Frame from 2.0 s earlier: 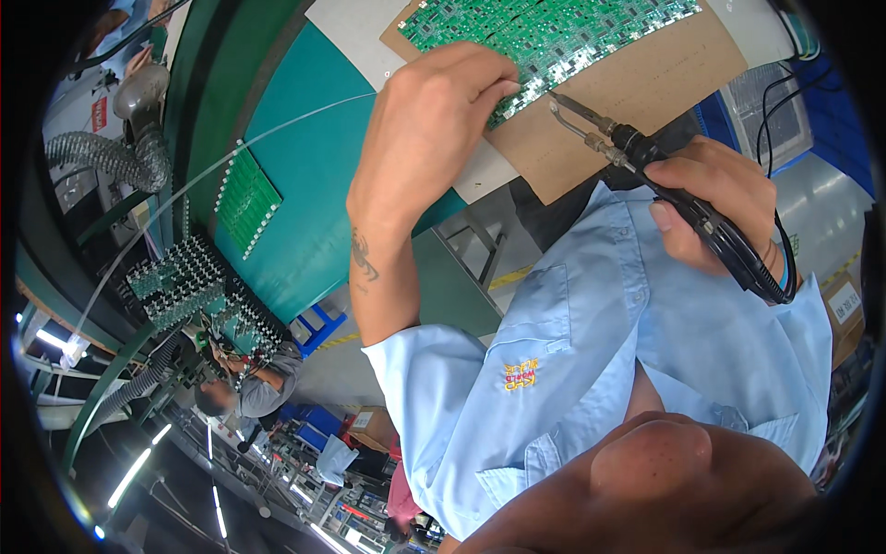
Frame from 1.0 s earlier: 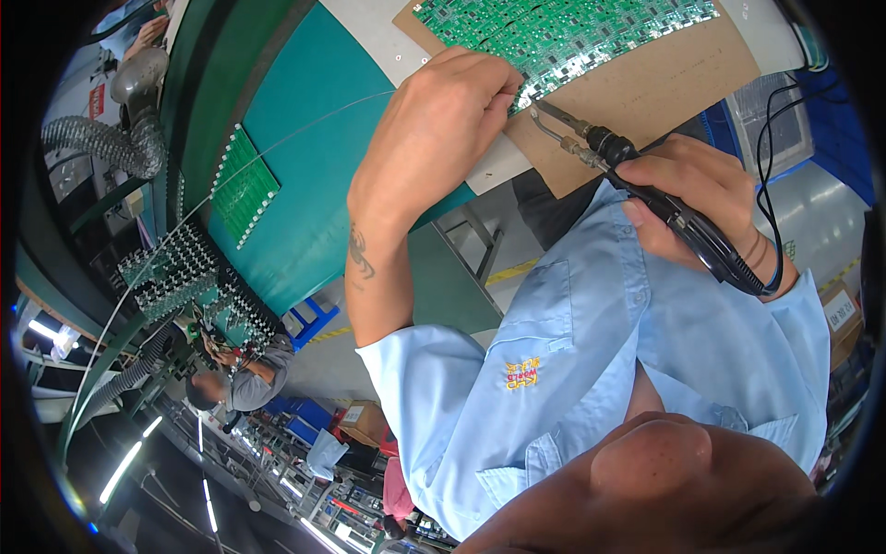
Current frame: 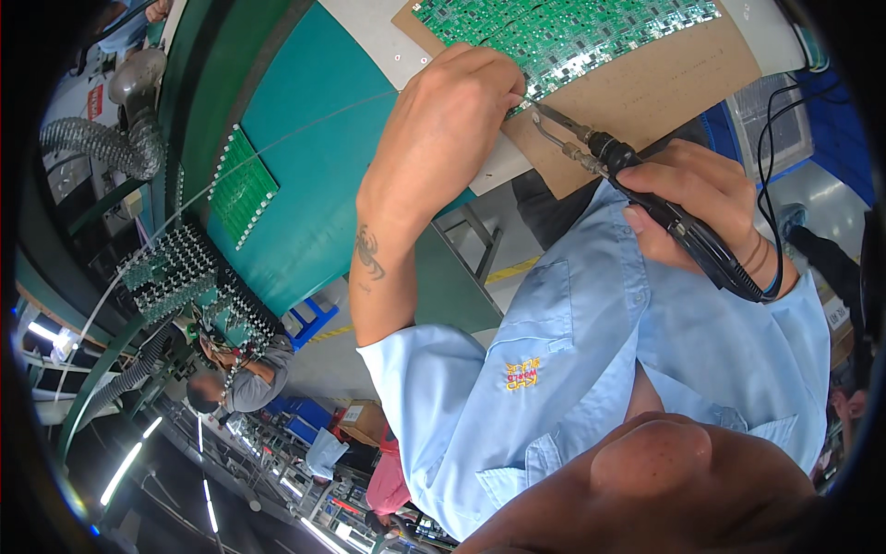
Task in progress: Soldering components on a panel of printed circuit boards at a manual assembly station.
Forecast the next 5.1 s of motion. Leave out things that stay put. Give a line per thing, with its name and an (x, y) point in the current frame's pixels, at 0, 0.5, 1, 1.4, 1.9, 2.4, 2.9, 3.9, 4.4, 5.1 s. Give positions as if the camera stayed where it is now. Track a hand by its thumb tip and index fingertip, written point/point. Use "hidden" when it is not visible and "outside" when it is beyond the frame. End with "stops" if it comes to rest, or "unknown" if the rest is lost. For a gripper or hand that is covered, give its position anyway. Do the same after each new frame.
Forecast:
black soldering iron: (638, 177) (670, 166) (758, 11) (742, 96) (686, 124) (698, 137) (671, 74) (711, 87) (667, 112) (703, 59)
long solder wire: (235, 169) (213, 201) (237, 195) (228, 188) (207, 235) (252, 325) (295, 388) (309, 356) (374, 349) (255, 253)
green circuit board panel: (556, 21) (556, 21) (556, 21) (551, 4) (564, 17) (539, 82) (486, 123) (513, 94) (516, 87) (524, 53)
brown cardboard sheet: (577, 58) (577, 58) (577, 58) (579, 27) (596, 42) (574, 100) (512, 126) (519, 81) (522, 66) (524, 37)
left hand: (508, 101)/(508, 96) (502, 105)/(505, 104) (441, 68)/(444, 64) (404, 44)/(407, 41) (423, 77)/(424, 73) (458, 215)/(455, 210) (472, 272)/(469, 269) (612, 224)/(618, 214) (622, 243)/(628, 238) (549, 187)/(545, 184)
right hand: (630, 209)/(625, 179) (674, 188)/(673, 150) unknown

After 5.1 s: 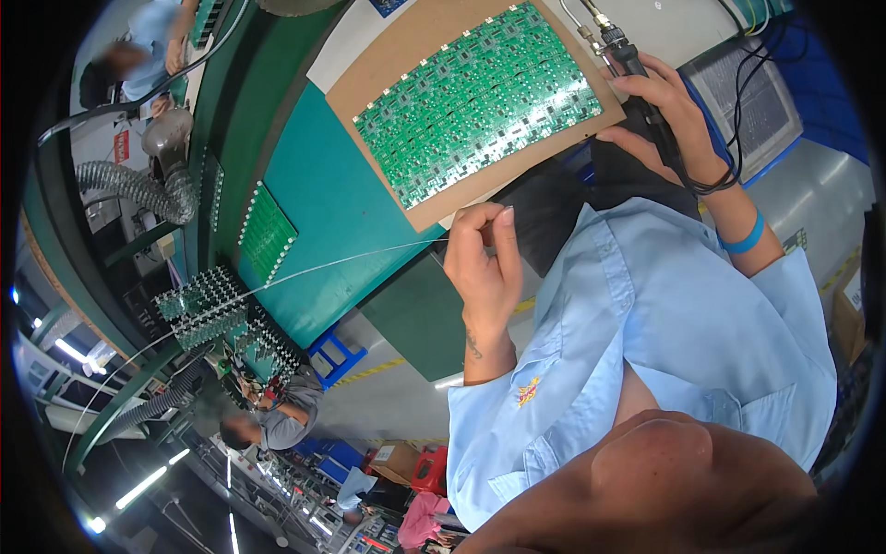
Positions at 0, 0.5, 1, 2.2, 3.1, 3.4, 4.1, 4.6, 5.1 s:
black soldering iron: (630, 66) (654, 76) (656, 96) (685, 181) (690, 181) (691, 181) (670, 189) (666, 186) (662, 186)
long solder wire: (277, 283) (280, 180) (320, 252) (288, 182) (293, 174) (287, 173) (294, 222) (282, 200) (288, 178)
green circuit board panel: (473, 105) (478, 100) (487, 92) (487, 92) (487, 92) (487, 92) (476, 93) stops
brown cardboard sheet: (468, 93) (476, 87) (488, 80) (488, 80) (488, 80) (488, 80) (474, 84) stops
left hand: (510, 216)/(503, 214) (546, 162)/(542, 158) (594, 169)/(599, 159) (566, 113)/(570, 103) (571, 113)/(575, 102) (570, 113)/(574, 107) (540, 124)/(544, 114) (550, 123)/(553, 117) (553, 122)/(555, 116)
right hand: (606, 134)/(609, 84) (625, 138)/(633, 85) (637, 164)/(640, 112) (681, 210)/(677, 177) unknown

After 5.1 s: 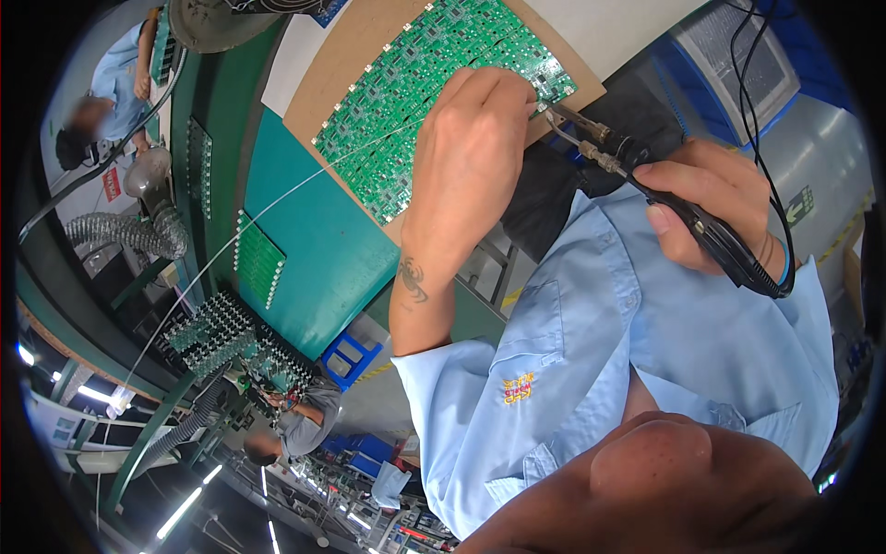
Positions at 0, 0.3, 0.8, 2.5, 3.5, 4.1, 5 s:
black soldering iron: (653, 177) (661, 179) (673, 181) hidden (634, 192) (608, 196) hidden
long solder wire: (249, 224) (250, 225) (251, 246) (255, 261) (256, 280) (247, 260) (257, 263)
left hand: (523, 114)/(524, 107) (523, 112)/(526, 100) (517, 115)/(517, 110) (503, 128)/(500, 123) (462, 140)/(461, 132) (476, 145)/(477, 140) (487, 145)/(479, 148)

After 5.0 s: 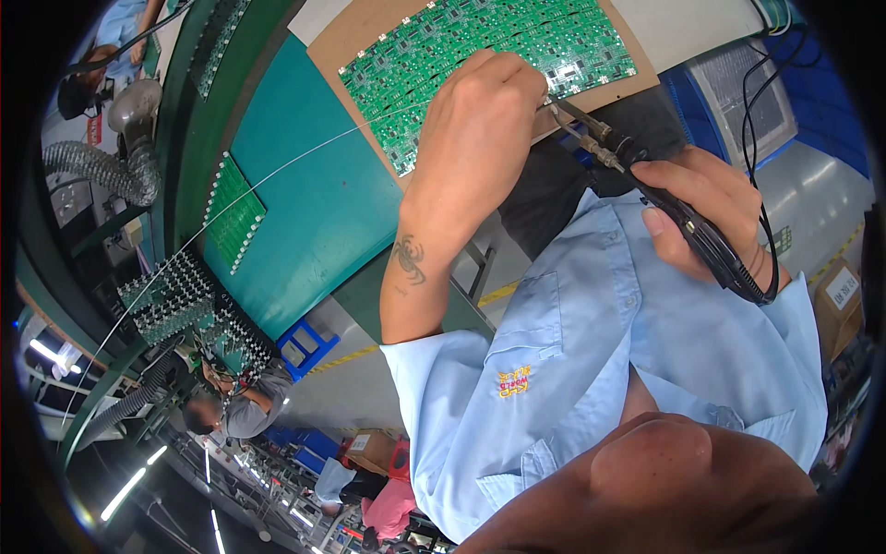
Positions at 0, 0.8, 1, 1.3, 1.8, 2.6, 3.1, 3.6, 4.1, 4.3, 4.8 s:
black soldering iron: hidden (734, 82) (739, 5) outside (660, 35) (706, 30) (718, 97) (705, 167) (695, 167) (691, 167) (686, 169)
long solder wire: (242, 194) (224, 215) (222, 236) (248, 354) (255, 340) (270, 313) (259, 182) (236, 107) (245, 121) (239, 143) (246, 123)
green circuit board panel: (482, 55) (482, 55) (482, 55) (481, 59) (481, 61) (532, 39) (537, 33) stops
brown cardboard sheet: (478, 47) (478, 47) (478, 47) (472, 44) (474, 47) (522, 28) (531, 25) stops
left hand: (532, 110)/(526, 110) (521, 108)/(525, 105) (501, 105)/(506, 94) (395, 162)/(390, 154) (384, 174)/(383, 172) (431, 149)/(429, 145) (529, 97)/(531, 88) (552, 86)/(557, 80) (556, 86)/(564, 77) (558, 86)/(566, 78) (565, 87)/(565, 82)

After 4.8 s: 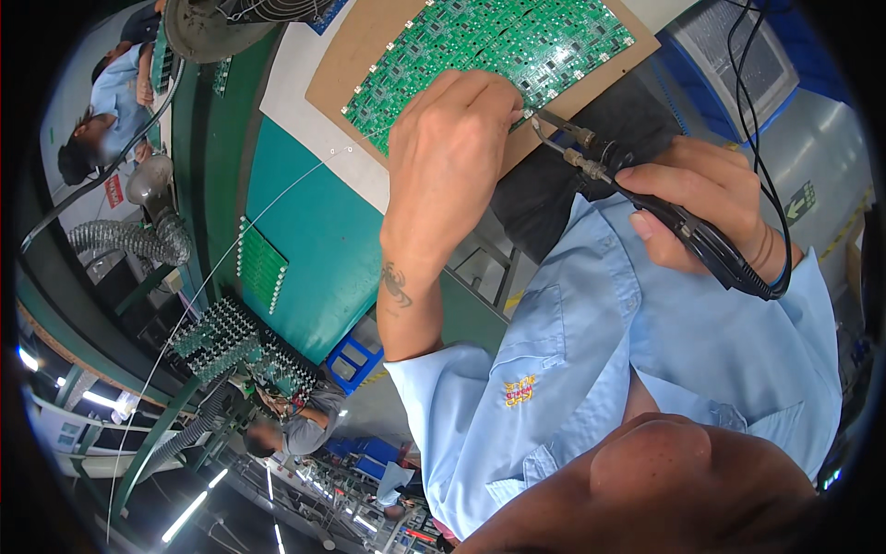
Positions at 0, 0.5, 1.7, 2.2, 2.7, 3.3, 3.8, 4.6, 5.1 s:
black soldering iron: (641, 184) (642, 188) (625, 201) hidden hidden (642, 197) (677, 110) outside (685, 14)
long solder wire: (242, 233) (242, 236) (241, 255) (242, 252) (239, 235) (240, 253) (249, 271) (258, 301) (243, 279)
left hand: (508, 121)/(506, 116) (511, 121)/(508, 116) (482, 139)/(480, 137) (479, 139)/(480, 128) (488, 137)/(484, 133) (484, 132)/(481, 128) (491, 128)/(488, 123) (492, 138)/(489, 127) (486, 112)/(483, 104)
right hand: (642, 219)/(628, 181) (643, 223)/(630, 185) (623, 235)/(610, 196) unknown

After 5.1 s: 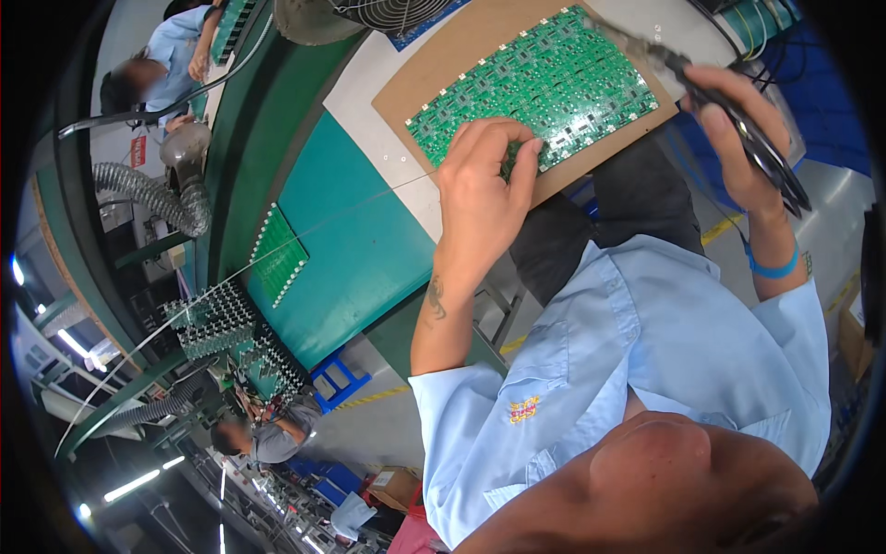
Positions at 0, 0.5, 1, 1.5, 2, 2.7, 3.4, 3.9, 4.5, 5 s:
black soldering iron: (696, 83) (693, 195) (667, 201) (661, 198) (684, 173) (649, 189) (617, 245) (605, 240) (603, 240) (613, 239)
long solder wire: (277, 249) (298, 250) (300, 244) (302, 245) (305, 344) (325, 330) (311, 302) (315, 304) (304, 273) (310, 289)
left hand: (528, 149)/(527, 142) (541, 155)/(541, 151) (533, 165)/(534, 159) (534, 162)/(536, 158) (516, 234)/(512, 229) (498, 227)/(498, 223) (497, 180)/(499, 176) (498, 179)/(496, 175) (507, 176)/(508, 168) (506, 175)/(508, 167)
right hand: (699, 101)/(686, 70) (687, 224)/(679, 194) (659, 230)/(652, 198) (652, 227)/(647, 193) (689, 211)/(676, 173) (658, 241)/(645, 196) (618, 276)/(605, 235) (607, 269)/(594, 232) stops

